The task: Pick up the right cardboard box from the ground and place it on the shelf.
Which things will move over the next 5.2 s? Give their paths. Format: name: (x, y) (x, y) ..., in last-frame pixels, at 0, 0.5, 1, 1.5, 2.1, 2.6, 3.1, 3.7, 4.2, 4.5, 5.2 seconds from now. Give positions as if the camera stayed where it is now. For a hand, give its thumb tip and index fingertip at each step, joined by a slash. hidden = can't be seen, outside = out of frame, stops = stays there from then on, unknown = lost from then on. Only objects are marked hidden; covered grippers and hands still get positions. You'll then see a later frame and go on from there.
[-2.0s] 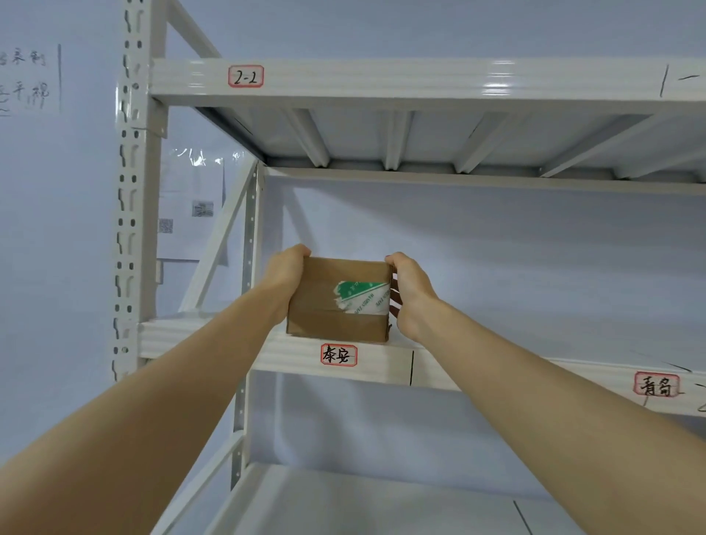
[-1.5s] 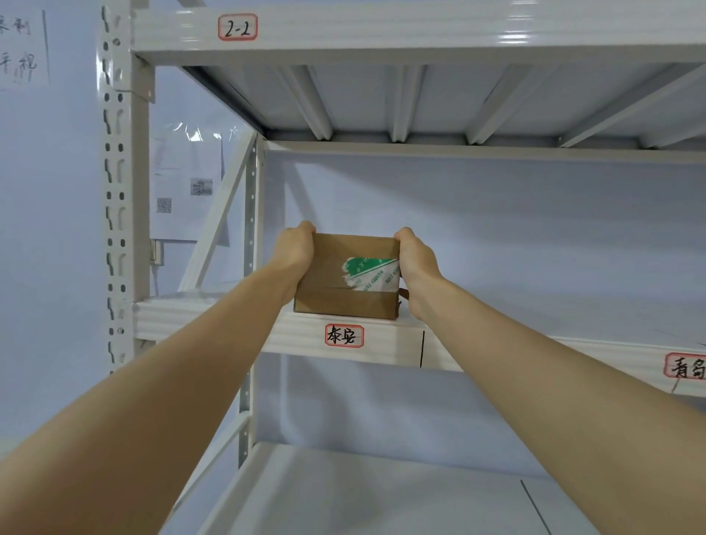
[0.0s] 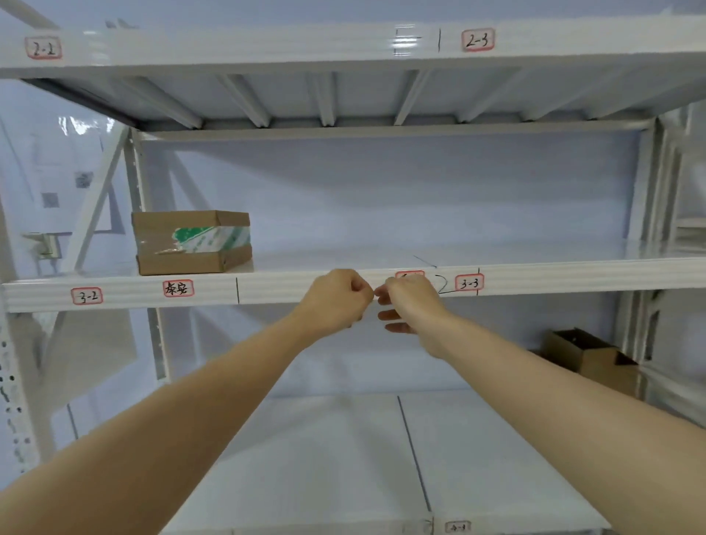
left hand: (365, 289)/(370, 300) (412, 496)/(415, 508) outside outside outside outside outside outside outside outside outside
right hand: (386, 288)/(373, 293) (422, 482)/(404, 491) outside outside outside outside outside outside outside outside outside

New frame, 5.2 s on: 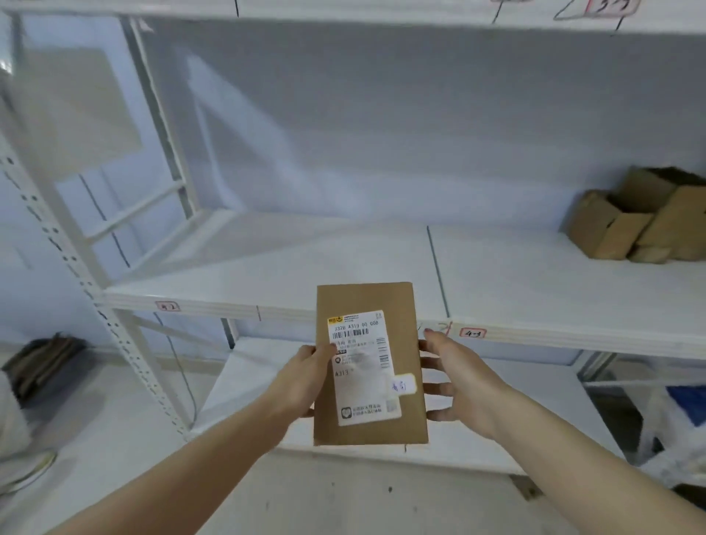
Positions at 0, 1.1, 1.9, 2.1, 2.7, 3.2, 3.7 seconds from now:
cardboard box marked 4-2-2-3: (368, 364) outside outside outside outside outside outside
left hand: (331, 343)/(335, 352) outside outside outside outside outside outside
right hand: (424, 332)/(402, 349) outside outside outside outside outside outside

